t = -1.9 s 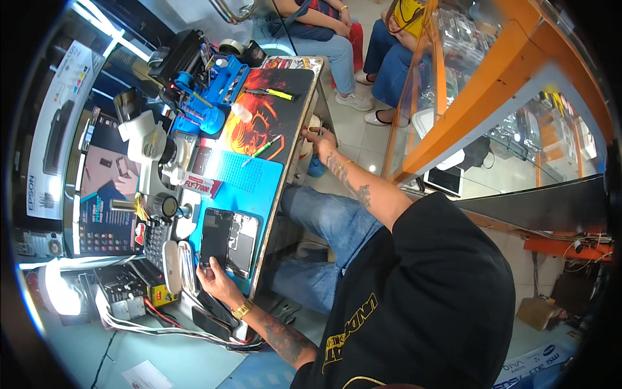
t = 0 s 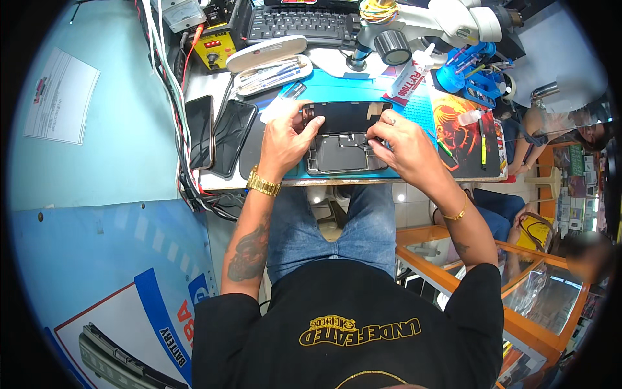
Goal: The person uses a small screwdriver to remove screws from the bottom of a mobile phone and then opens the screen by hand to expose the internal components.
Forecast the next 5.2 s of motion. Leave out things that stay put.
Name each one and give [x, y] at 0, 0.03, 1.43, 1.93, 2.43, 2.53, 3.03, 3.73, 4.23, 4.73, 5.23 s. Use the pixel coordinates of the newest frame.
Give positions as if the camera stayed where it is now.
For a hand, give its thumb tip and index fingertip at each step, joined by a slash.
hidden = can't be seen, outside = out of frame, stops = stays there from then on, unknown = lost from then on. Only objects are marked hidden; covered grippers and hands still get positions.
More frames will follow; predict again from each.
small dark precision screwdriver: [376, 142] [376, 142] [359, 132] [377, 132] [377, 134] [377, 133] [377, 136] [367, 134] [374, 129] [367, 129] [372, 131]
left hand: [320, 120]/[313, 109] [320, 120]/[313, 109] [320, 119]/[314, 107] [321, 120]/[315, 109] [321, 119]/[315, 106] [321, 119]/[315, 106] [322, 119]/[315, 107] [319, 119]/[313, 107] [321, 121]/[314, 104] [326, 131]/[313, 90] [320, 127]/[312, 92]
right hand: [373, 143]/[374, 136] [373, 143]/[374, 136] [367, 141]/[356, 120] [372, 136]/[374, 130] [373, 139]/[374, 132] [373, 139]/[374, 132] [375, 139]/[373, 130] [362, 139]/[354, 124] [366, 133]/[361, 116] [365, 138]/[360, 121] [370, 137]/[369, 127]

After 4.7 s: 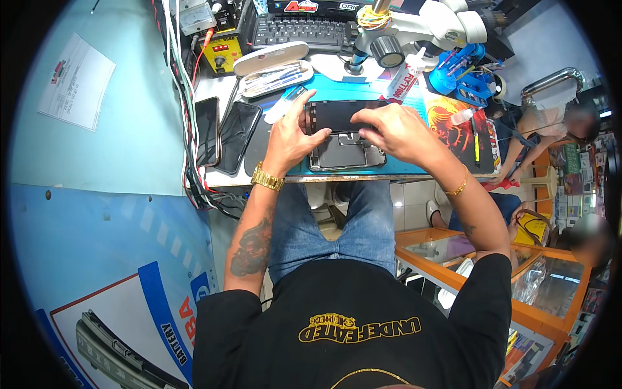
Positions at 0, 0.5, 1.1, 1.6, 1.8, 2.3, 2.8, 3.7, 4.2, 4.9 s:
small dark precision screwdriver: [364, 128] [369, 131] [437, 159] [424, 174] [422, 174] [416, 170] [403, 154] [359, 135] [351, 132] [356, 134]
left hand: [326, 132]/[313, 93] [321, 128]/[313, 96] [313, 128]/[307, 94] [312, 127]/[304, 94] [311, 127]/[303, 93] [313, 126]/[306, 94] [316, 127]/[309, 95] [320, 126]/[314, 94] [318, 126]/[314, 95] [324, 126]/[317, 94]
right hand: [363, 137]/[358, 121] [368, 136]/[366, 127] [433, 162]/[436, 154] [420, 176]/[427, 173] [419, 176]/[423, 167] [415, 178]/[414, 156] [394, 157]/[398, 147] [357, 140]/[358, 132] [348, 137]/[353, 131] [352, 139]/[357, 132]

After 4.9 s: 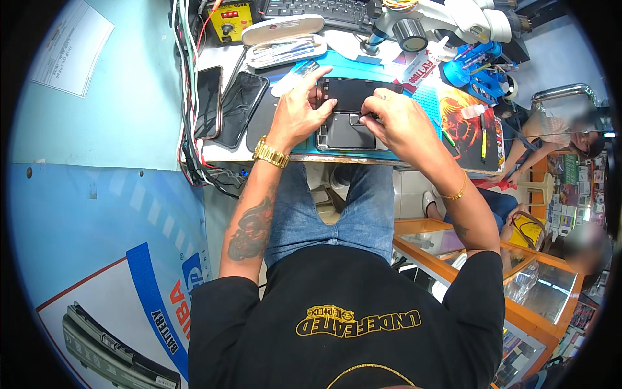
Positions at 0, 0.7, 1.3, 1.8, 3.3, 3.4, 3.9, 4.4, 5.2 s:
small dark precision screwdriver: [368, 116] [371, 115] [358, 112] hidden [445, 148] [435, 158] [417, 161] [422, 160] [438, 157]
black phone screen panel: [353, 94] [353, 95] [341, 90] [336, 91] [354, 96] stops
left hand: [334, 105]/[329, 70] [333, 105]/[329, 70] [329, 104]/[327, 70] [325, 101]/[321, 68] [325, 103]/[319, 66] [322, 102]/[317, 66] [320, 104]/[315, 68] stops
right hand: [364, 120]/[370, 114] [367, 119]/[372, 112] [356, 122]/[351, 102] [348, 115]/[352, 104] [439, 148]/[442, 144] [432, 158]/[435, 156] [415, 160]/[416, 144] [419, 161]/[420, 142] [431, 166]/[438, 152]

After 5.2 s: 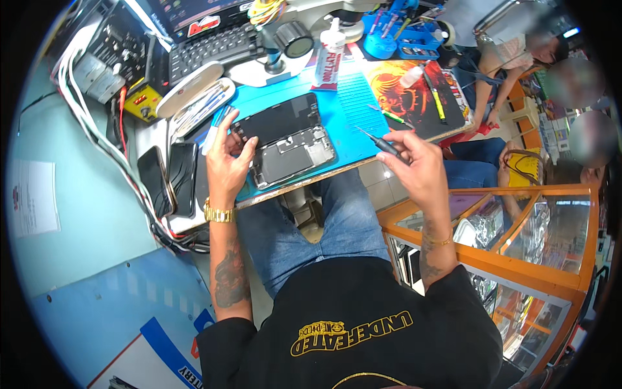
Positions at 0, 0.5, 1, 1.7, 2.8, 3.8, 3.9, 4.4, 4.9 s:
small dark precision screwdriver: [385, 146] [303, 133] [302, 133] [303, 133] hidden hidden hidden [290, 125] [296, 120]
black phone screen panel: [278, 120] [279, 121] [279, 121] [278, 121] [265, 126] [264, 124] [266, 126] stops
right hand: [380, 158]/[384, 140] [307, 136]/[303, 129] [306, 136]/[306, 130] [306, 136]/[307, 130] [277, 132]/[271, 121] [281, 131]/[275, 120] [284, 131]/[277, 119] [287, 133]/[287, 121] [298, 129]/[292, 120]

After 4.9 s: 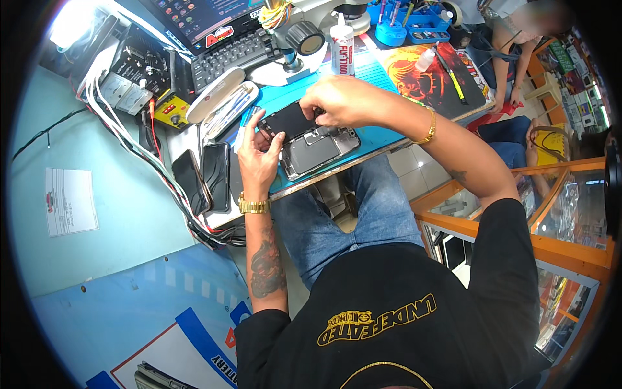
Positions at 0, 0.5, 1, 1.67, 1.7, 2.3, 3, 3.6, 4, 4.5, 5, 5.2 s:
small dark precision screwdriver: [318, 114] [410, 94] [405, 111] [396, 115] [397, 115] [373, 100] [329, 112] [329, 112] [307, 107] [311, 114] [306, 109] [312, 109]
right hand: [320, 122]/[314, 115] [408, 100]/[409, 94] [409, 117]/[406, 109] [403, 121]/[385, 111] [403, 121]/[385, 111] [379, 109]/[380, 94] [330, 117]/[325, 112] [328, 119]/[325, 113] [306, 119]/[305, 104] [309, 121]/[300, 111] [309, 117]/[304, 106] [312, 115]/[305, 105]

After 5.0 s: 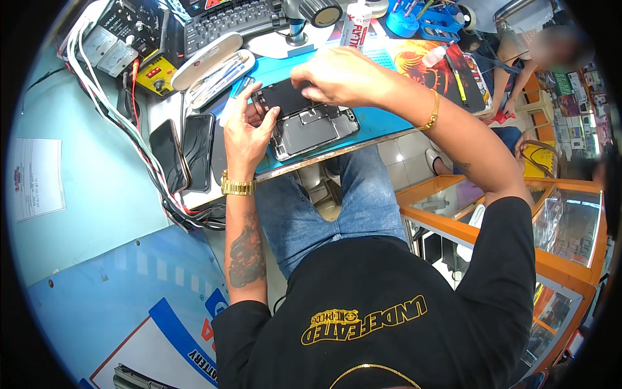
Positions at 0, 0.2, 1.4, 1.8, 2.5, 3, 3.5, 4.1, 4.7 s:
small dark precision screwdriver: [306, 86] [312, 86] [320, 85] [385, 82] [408, 105] [405, 103] [377, 90] [351, 82] [351, 83]
black phone screen panel: [289, 97] [290, 96] [295, 94] stops
right hand: [308, 94]/[304, 82] [311, 93]/[305, 81] [319, 94]/[315, 86] [384, 87]/[382, 80] [412, 111]/[402, 100] [409, 111]/[389, 98] [380, 101]/[382, 86] [352, 90]/[351, 82] [352, 91]/[350, 82]

